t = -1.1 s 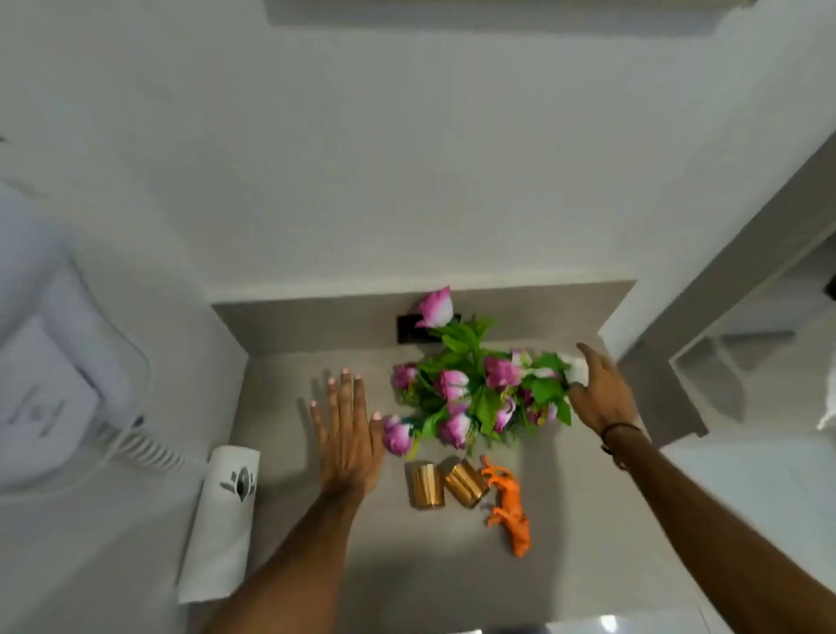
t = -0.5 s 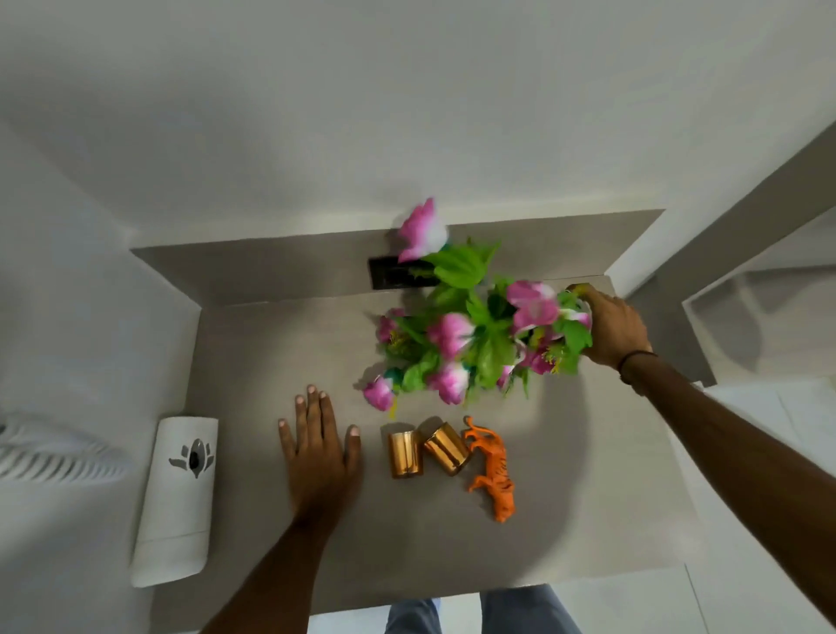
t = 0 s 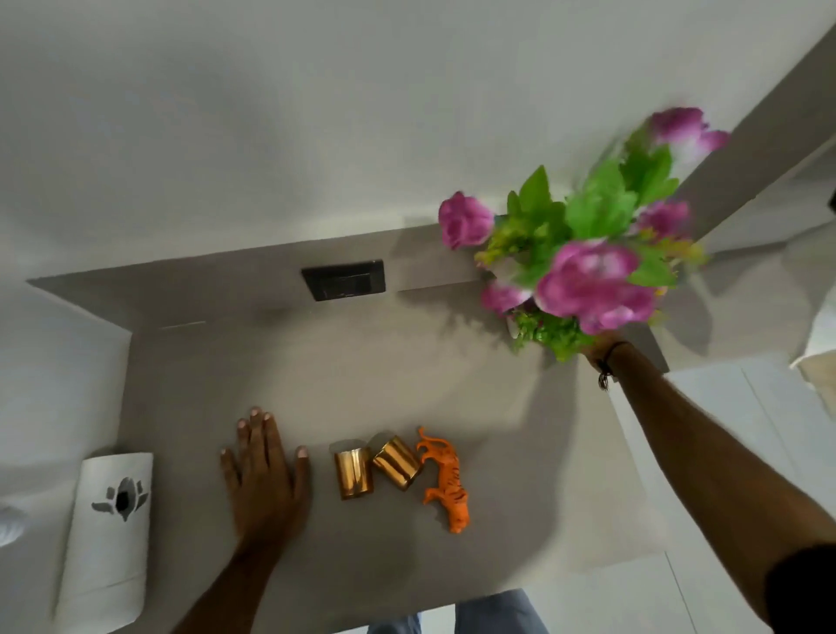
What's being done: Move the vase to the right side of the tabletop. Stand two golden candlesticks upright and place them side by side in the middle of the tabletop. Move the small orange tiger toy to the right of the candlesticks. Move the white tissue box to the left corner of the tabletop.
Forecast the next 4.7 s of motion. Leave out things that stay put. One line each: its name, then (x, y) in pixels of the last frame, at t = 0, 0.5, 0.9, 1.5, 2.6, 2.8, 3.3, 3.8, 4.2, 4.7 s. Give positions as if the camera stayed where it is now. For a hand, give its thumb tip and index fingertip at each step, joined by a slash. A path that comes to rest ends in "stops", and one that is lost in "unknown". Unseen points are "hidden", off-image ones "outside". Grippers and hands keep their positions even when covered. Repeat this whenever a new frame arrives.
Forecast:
golden candle holder: (353, 471) (359, 471) (340, 428) (334, 371) stops
golden candle holder: (396, 460) (396, 460) (398, 426) (409, 356) stops
orange toy tiger: (447, 480) (447, 480) (447, 480) (450, 481) (478, 369) stops
white dispenser with leaf emblem: (107, 540) (107, 540) (107, 540) (107, 540) (107, 540) (109, 531) (176, 457) (185, 458) (124, 352) (95, 327)
left hand: (299, 449)/(264, 417) (358, 459)/(340, 467) (356, 434)/(340, 428) (344, 453)/(304, 413) (182, 518)/(110, 507) (155, 561)/(73, 567) (224, 479)/(154, 465) (205, 501)/(170, 481) (150, 393)/(128, 379) (146, 381)/(138, 378)
right hand: (578, 349)/(568, 347) (423, 463)/(438, 443) (380, 443)/(399, 424) (421, 444)/(460, 422) (354, 476)/(382, 415) (357, 476)/(382, 417) (356, 476)/(382, 418) (258, 474)/(244, 439) (175, 361)/(162, 344) (173, 349)/(162, 337)

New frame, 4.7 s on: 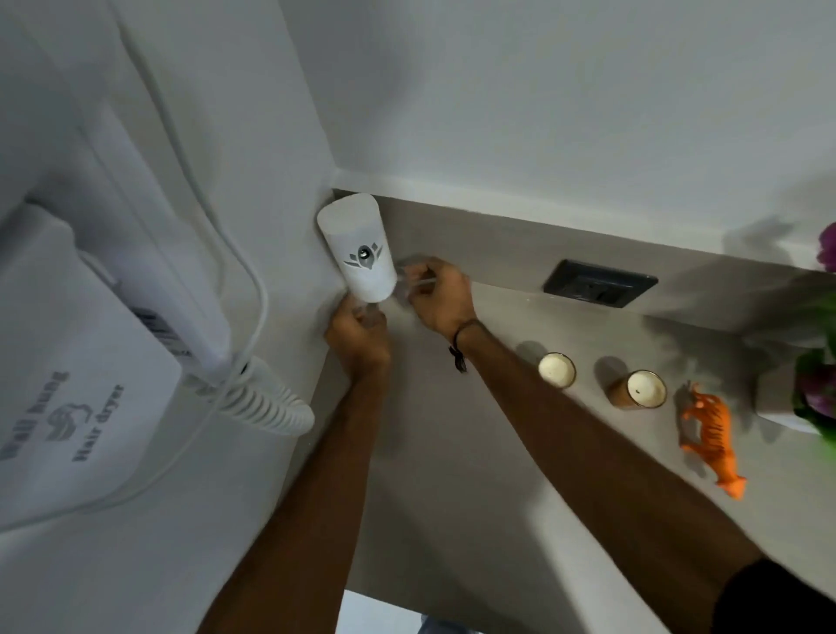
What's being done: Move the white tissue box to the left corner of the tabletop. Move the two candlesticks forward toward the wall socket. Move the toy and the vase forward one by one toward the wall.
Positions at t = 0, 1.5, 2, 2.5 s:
orange toy tiger: (715, 441) (715, 441) (709, 408) (701, 362)
left hand: (374, 311)/(365, 306) (559, 352)/(509, 315) (564, 456)/(532, 397) (563, 457)/(531, 397)
right hand: (415, 293)/(407, 277) (628, 351)/(659, 325) (706, 418)/(722, 415) (710, 374)/(731, 380)

